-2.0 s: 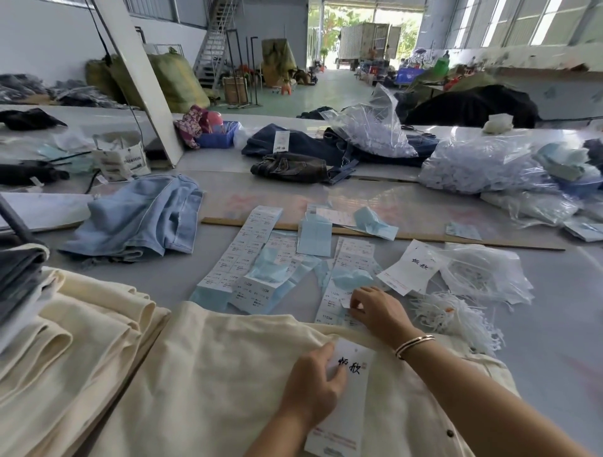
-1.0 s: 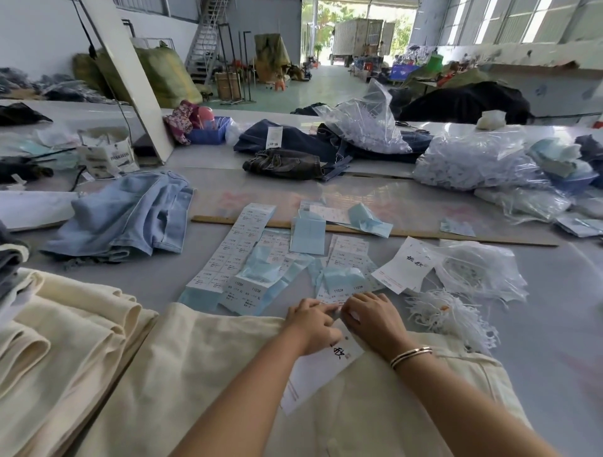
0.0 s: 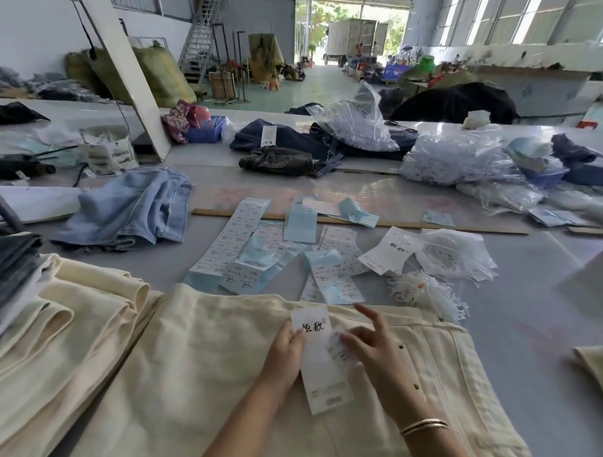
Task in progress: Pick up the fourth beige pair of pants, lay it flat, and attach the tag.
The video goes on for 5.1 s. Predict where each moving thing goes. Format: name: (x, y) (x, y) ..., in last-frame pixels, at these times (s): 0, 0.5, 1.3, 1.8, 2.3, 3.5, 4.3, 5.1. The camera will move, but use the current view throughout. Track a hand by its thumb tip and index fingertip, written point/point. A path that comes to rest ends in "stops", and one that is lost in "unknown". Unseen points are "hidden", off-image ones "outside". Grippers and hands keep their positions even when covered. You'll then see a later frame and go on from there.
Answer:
white paper hang tag: (320, 359) (318, 359) (315, 348) (337, 370) (337, 372) (337, 371) (337, 371) (304, 368)
small white sticker label: (341, 349) (321, 361) (317, 352) hidden hidden hidden (340, 374) hidden
white tag string: hidden hidden hidden hidden hidden (425, 268) (429, 261) (367, 356)
left hand: (303, 330)/(313, 326) (304, 329)/(314, 324) (305, 329)/(300, 320) (335, 350)/(327, 314) (338, 372)/(334, 341) (337, 370)/(335, 344) (333, 358)/(331, 333) (305, 372)/(329, 352)
right hand: (338, 338)/(348, 310) (325, 347)/(336, 325) (320, 361)/(331, 324) (402, 279)/(399, 280) (395, 289)/(402, 288) (424, 265)/(427, 258) (444, 267)/(433, 265) (376, 336)/(372, 335)

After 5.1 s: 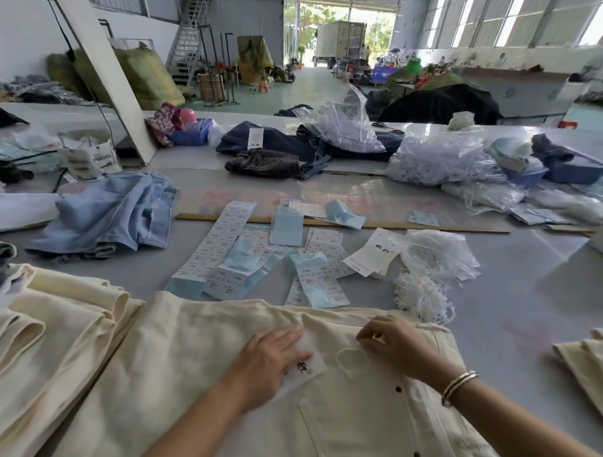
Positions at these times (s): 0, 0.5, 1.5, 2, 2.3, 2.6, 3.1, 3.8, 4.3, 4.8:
white paper hang tag: (287, 374) (268, 376) (270, 371) (270, 371) (270, 372) (271, 372) (273, 374) (321, 385) (412, 384) (459, 395)
small white sticker label: hidden hidden hidden hidden hidden hidden hidden (321, 388) (414, 386) (459, 397)
white tag string: (351, 359) (333, 360) (347, 354) (314, 339) (313, 341) (315, 341) (308, 348) (347, 329) (443, 331) (434, 328)
left hand: (289, 378)/(312, 356) (320, 368)/(313, 343) (283, 342)/(295, 351) (284, 342)/(294, 348) (286, 343)/(297, 346) (291, 345)/(301, 350) (301, 355)/(312, 341) (344, 310)/(344, 317) (341, 343)/(346, 336) (333, 356)/(348, 345)
right hand: (360, 339)/(355, 338) (345, 384)/(333, 375) (359, 367)/(357, 365) (311, 345)/(314, 352) (312, 347)/(314, 353) (313, 348)/(315, 353) (308, 351)/(309, 353) (346, 328)/(340, 324) (437, 325)/(433, 329) (430, 329)/(427, 322)

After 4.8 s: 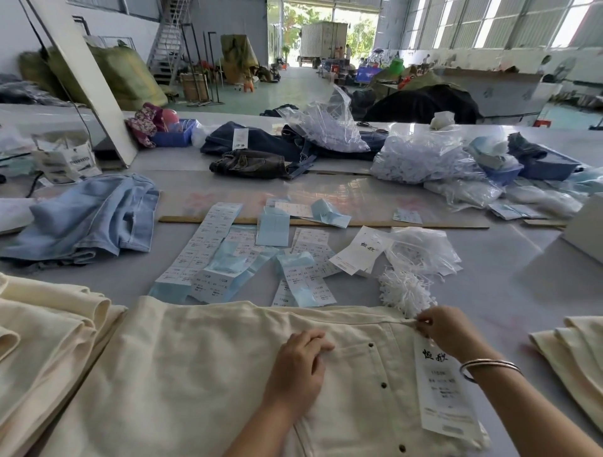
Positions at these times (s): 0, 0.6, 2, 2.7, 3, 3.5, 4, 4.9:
white paper hang tag: (443, 386) (378, 382) (375, 397) (372, 400) (372, 404) (375, 402) (383, 394) (354, 381)
small white sticker label: (443, 389) (379, 382) (375, 396) (373, 396) (374, 401) (377, 410) (384, 394) (354, 382)
white tag string: (418, 323) (370, 308) (359, 334) (367, 334) (365, 339) (365, 337) (367, 328) (367, 325)
left hand: (321, 355)/(334, 343) (361, 301)/(371, 295) (357, 332)/(364, 327) (366, 336)/(368, 330) (364, 338)/(360, 335) (369, 337)/(360, 335) (338, 316)/(337, 307) (358, 327)/(365, 322)
right hand: (414, 324)/(412, 317) (379, 311)/(375, 309) (368, 349)/(357, 331) (371, 341)/(372, 332) (363, 346)/(367, 341) (370, 342)/(368, 346) (395, 337)/(391, 328) (365, 316)/(364, 306)

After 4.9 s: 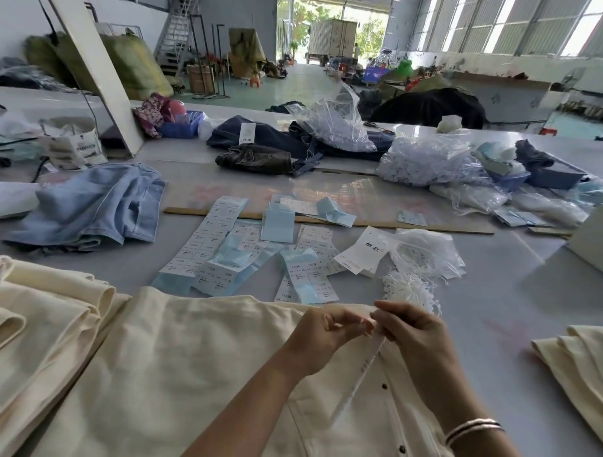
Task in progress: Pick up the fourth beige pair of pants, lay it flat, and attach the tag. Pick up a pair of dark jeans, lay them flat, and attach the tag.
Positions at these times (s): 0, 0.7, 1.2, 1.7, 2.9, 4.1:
white paper hang tag: (358, 380) (361, 380) (360, 379) (361, 376) (431, 360) hidden
small white sticker label: (358, 381) (361, 382) (360, 382) (360, 379) (431, 361) hidden
white tag string: (373, 324) (373, 319) (371, 321) (371, 322) (413, 320) hidden
left hand: (364, 325)/(371, 321) (369, 328)/(373, 320) (373, 326)/(372, 319) (370, 325)/(376, 323) (305, 352)/(319, 339) unknown
right hand: (373, 316)/(371, 305) (376, 314)/(368, 314) (373, 318)/(367, 320) (372, 318)/(367, 318) (466, 319)/(472, 300) unknown

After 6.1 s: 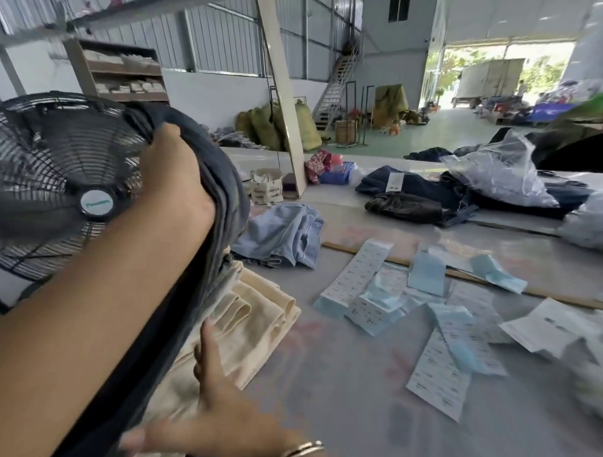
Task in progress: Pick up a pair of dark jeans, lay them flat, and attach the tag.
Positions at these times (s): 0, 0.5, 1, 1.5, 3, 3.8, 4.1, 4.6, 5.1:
dark jeans: hidden (401, 276) (446, 439) (442, 435) (431, 430) (428, 438) (432, 437) stops

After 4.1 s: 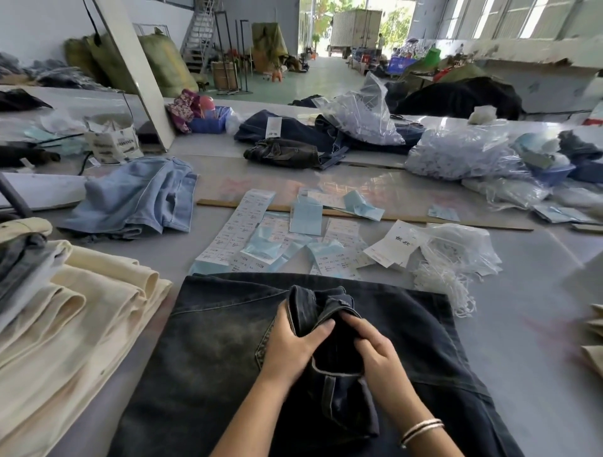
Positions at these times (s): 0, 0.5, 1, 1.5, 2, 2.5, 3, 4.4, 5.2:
dark jeans: (311, 367) (310, 366) (311, 367) (311, 370) (313, 366) (312, 349) stops
white paper hang tag: hidden hidden hidden hidden hidden (392, 244) (392, 244) (386, 250) (230, 327)
left hand: (333, 319)/(314, 300) (327, 312)/(337, 323) (319, 316)/(333, 324) (315, 327)/(316, 333) (312, 315)/(336, 320) (366, 385)/(357, 334) (364, 384)/(361, 353) (358, 372)/(361, 351) (237, 297)/(241, 301)
right hand: (353, 341)/(335, 315) (347, 333)/(358, 334) (339, 338)/(348, 359) (343, 352)/(347, 371) (384, 352)/(380, 372) (402, 262)/(400, 251) (382, 260)/(385, 260) (389, 253)/(392, 255) (274, 260)/(270, 256)

